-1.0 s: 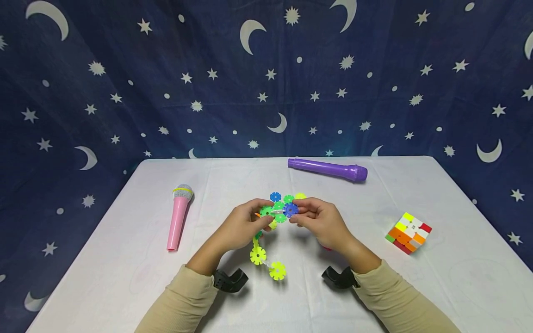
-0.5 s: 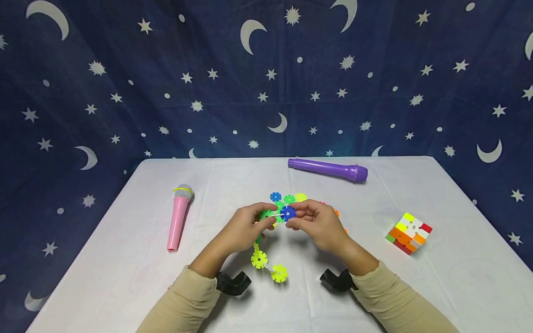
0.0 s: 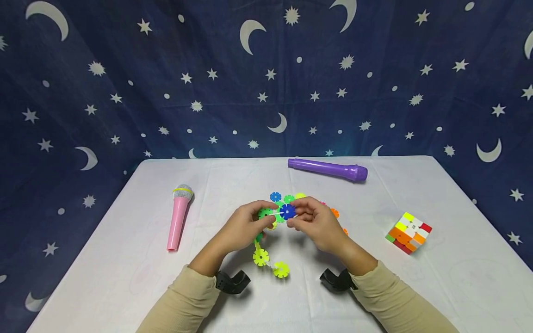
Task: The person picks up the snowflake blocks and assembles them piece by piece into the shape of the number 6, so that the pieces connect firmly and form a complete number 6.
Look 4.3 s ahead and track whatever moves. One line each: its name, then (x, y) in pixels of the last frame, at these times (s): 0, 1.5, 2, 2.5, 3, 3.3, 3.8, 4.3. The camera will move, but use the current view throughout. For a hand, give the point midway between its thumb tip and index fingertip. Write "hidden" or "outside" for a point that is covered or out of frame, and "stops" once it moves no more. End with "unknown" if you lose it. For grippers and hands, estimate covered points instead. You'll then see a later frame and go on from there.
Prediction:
multicolored snowflake block chain: (258, 241) (259, 225) (260, 237) (260, 239) (262, 242) (268, 243) (269, 243) (265, 236)
dark blue snowflake block: (287, 212) (259, 189) (272, 203) (275, 206) (278, 207) stops
orange snowflake block: hidden hidden (329, 212) (334, 213) (310, 210) (299, 212) (297, 212) (292, 210)
left hand: (277, 213) (258, 189) (271, 202) (274, 206) (278, 208) (283, 212) stops
right hand: (292, 215) (314, 202) (331, 206) (333, 210) (313, 203) (304, 206) (300, 207) (297, 211)

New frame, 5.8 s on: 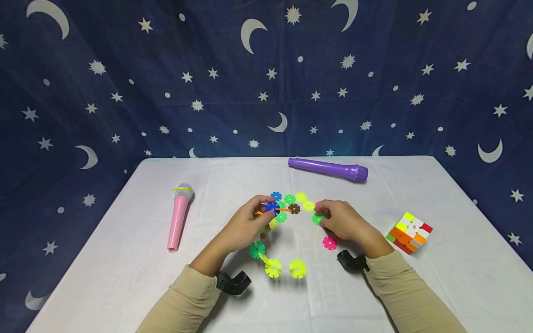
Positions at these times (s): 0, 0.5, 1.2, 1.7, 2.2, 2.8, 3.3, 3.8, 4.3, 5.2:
dark blue snowflake block: (272, 208) (272, 209) (271, 209) (269, 209) (270, 211) (267, 215) (254, 211) (253, 213) (255, 214) (258, 216)
orange snowflake block: (281, 210) (282, 210) (282, 210) (281, 212) (283, 210) (279, 215) (266, 209) (265, 213) stops
green snowflake block: (318, 218) (314, 217) (298, 208) (294, 209) (294, 210) (290, 215) (277, 208) stops
red snowflake block: (329, 226) (329, 226) (329, 226) (329, 226) (329, 226) (329, 226) (329, 226) (329, 226) (329, 224) (293, 213)
right hand: (320, 219) (316, 217) (302, 207) (297, 211) (297, 214) (294, 219) (314, 212) (329, 224) (329, 224) (295, 217)

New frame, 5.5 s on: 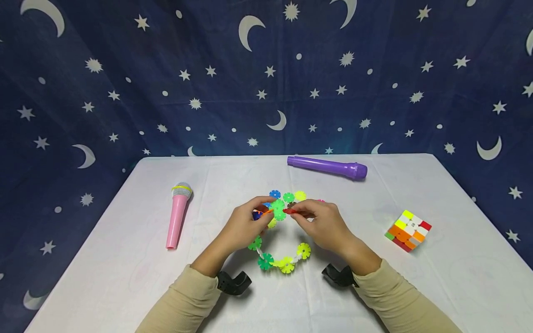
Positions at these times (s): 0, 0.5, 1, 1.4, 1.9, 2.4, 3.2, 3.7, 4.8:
pink snowflake block: (321, 202) (321, 202) (321, 202) (321, 202) (321, 202) (323, 213) (298, 211) (297, 212) (293, 213)
right hand: (293, 216) (294, 216) (293, 218) (295, 212) (321, 204) (324, 211) (301, 211) (300, 212) (295, 213)

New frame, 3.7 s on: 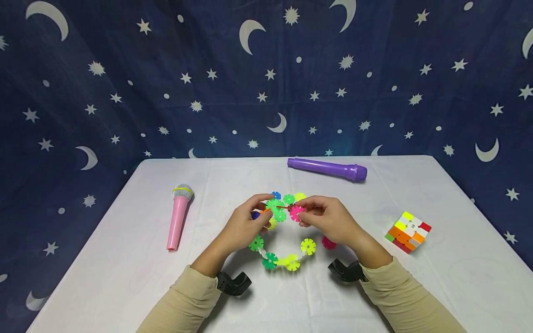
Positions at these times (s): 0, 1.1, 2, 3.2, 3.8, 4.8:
green snowflake block: (272, 206) (275, 209) (269, 208) (269, 208) (264, 203) (263, 215)
pink snowflake block: (297, 214) (293, 214) (291, 212) (289, 211) (284, 199) (284, 208)
yellow snowflake block: (308, 206) (308, 206) (308, 206) (308, 216) (299, 207) (297, 210)
right hand: (300, 213) (295, 214) (315, 216) (311, 219) (303, 212) (298, 214)

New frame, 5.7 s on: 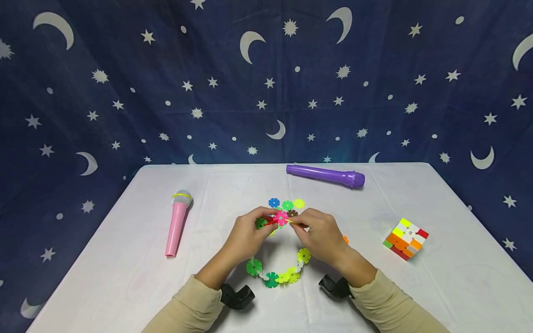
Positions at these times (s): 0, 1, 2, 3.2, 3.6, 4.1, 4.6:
multicolored snowflake block chain: (255, 267) (255, 249) (271, 250) (269, 251) (269, 249) stops
dark blue snowflake block: hidden (246, 233) (257, 241) (253, 246) (252, 244) (252, 242) (254, 238)
green snowflake block: (261, 223) (241, 209) (252, 217) hidden hidden hidden hidden
red snowflake block: (272, 221) (249, 201) (259, 212) (255, 220) (252, 218) (253, 218) hidden
pink snowflake block: (281, 218) (257, 194) (269, 206) (262, 214) (259, 211) (260, 211) (264, 207)
yellow snowflake block: (292, 222) (268, 193) (280, 207) (275, 214) (272, 213) (273, 214) (277, 207)
left hand: (280, 221) (255, 195) (270, 208) (275, 215) (272, 214) (272, 215) (265, 206)
right hand: (292, 224) (295, 217) (296, 211) (290, 216) (293, 214) (290, 221) (294, 214)

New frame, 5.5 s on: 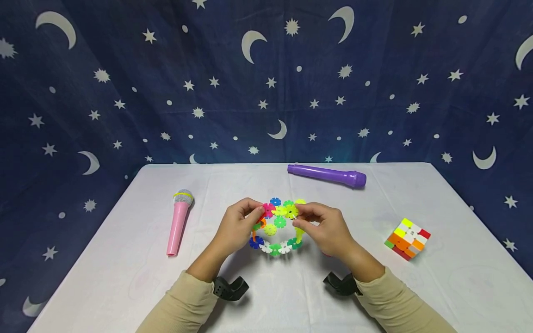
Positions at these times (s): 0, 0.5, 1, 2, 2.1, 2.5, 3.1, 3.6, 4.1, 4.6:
dark blue snowflake block: (257, 242) (261, 242) (269, 256) (261, 251) (261, 251) (262, 251) (267, 252) stops
orange snowflake block: (254, 235) (257, 234) (261, 251) (254, 246) (254, 246) (255, 247) (259, 249) stops
green snowflake block: hidden (258, 223) (255, 241) hidden hidden hidden hidden hidden hidden hidden
pink snowflake block: (267, 210) (264, 205) (255, 217) hidden hidden hidden hidden hidden hidden hidden
orange snowflake block: hidden hidden hidden (339, 239) (340, 239) (331, 219) (297, 222) (293, 227) (291, 226) (283, 220)
left hand: (266, 211) (263, 206) (273, 209) (273, 223) (273, 223) (274, 223) (279, 225) (281, 227) (280, 228) (276, 222)
right hand: (296, 217) (297, 209) (295, 219) (339, 239) (340, 238) (329, 224) (297, 223) (292, 227) (291, 226) (297, 220)

